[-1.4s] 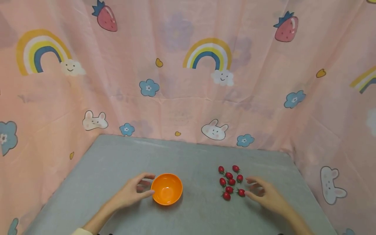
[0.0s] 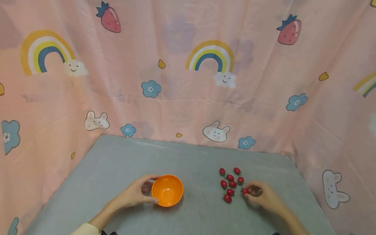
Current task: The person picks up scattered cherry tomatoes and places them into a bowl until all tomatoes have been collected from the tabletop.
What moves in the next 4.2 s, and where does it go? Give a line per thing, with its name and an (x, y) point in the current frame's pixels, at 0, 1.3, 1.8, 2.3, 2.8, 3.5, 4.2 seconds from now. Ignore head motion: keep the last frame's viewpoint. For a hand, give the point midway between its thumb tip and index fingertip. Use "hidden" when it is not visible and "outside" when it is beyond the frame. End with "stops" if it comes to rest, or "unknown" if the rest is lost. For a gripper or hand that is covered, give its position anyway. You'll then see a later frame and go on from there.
red cherry tomato: (246, 191) (224, 171) (214, 169) (202, 174) (191, 178) (180, 183) (171, 195)
right hand: (248, 192) (228, 172) (219, 170) (207, 175) (195, 179) (186, 183) (213, 178)

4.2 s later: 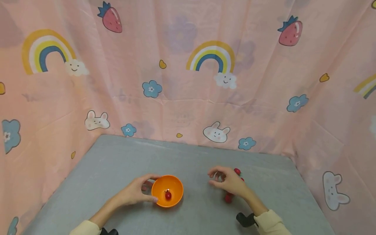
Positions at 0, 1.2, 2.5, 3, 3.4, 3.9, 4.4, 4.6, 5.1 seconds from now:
red cherry tomato: (242, 180) (242, 180) (243, 180) (241, 177) (236, 175) (224, 172) (212, 171) (208, 171) (199, 172)
right hand: (213, 178) (248, 180) (245, 179) (244, 177) (238, 175) (226, 172) (215, 171) (212, 171) (202, 172)

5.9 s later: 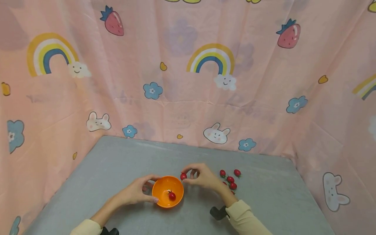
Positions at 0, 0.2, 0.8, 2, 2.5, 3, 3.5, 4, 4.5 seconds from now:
red cherry tomato: (183, 176) (181, 179) (167, 198) stops
right hand: (188, 176) (186, 178) (190, 178) (235, 174) (244, 175) (242, 170) stops

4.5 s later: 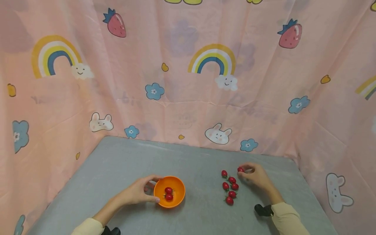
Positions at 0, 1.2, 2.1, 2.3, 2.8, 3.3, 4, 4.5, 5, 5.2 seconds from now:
red cherry tomato: (241, 170) (218, 171) (197, 175) (194, 176) (184, 180) (173, 196) stops
right hand: (243, 170) (221, 171) (201, 175) (197, 176) (187, 181) (186, 182) (208, 176) (224, 175) (235, 178) (238, 180)

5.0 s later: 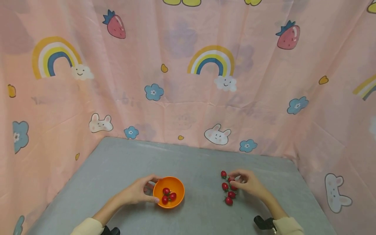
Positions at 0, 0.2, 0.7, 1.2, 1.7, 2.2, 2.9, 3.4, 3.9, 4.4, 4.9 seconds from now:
red cherry tomato: (229, 201) (229, 201) (229, 201) (229, 201) (229, 201) (229, 201) (229, 202) (231, 201) (233, 194) (224, 188) (214, 182)
right hand: (234, 178) (238, 180) (238, 186) (235, 193) (235, 197) (234, 200) (232, 202) (234, 200) (235, 194) (227, 187) (217, 182)

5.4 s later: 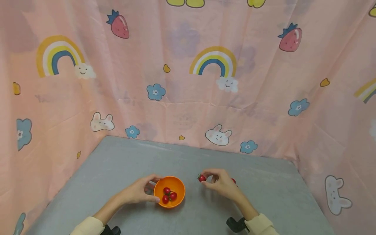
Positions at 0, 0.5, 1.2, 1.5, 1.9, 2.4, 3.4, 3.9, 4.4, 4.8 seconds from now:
red cherry tomato: (202, 178) (192, 180) (181, 183) (174, 191) stops
right hand: (206, 179) (196, 180) (185, 183) (186, 182) (200, 181) (223, 180) (239, 191) (237, 194) stops

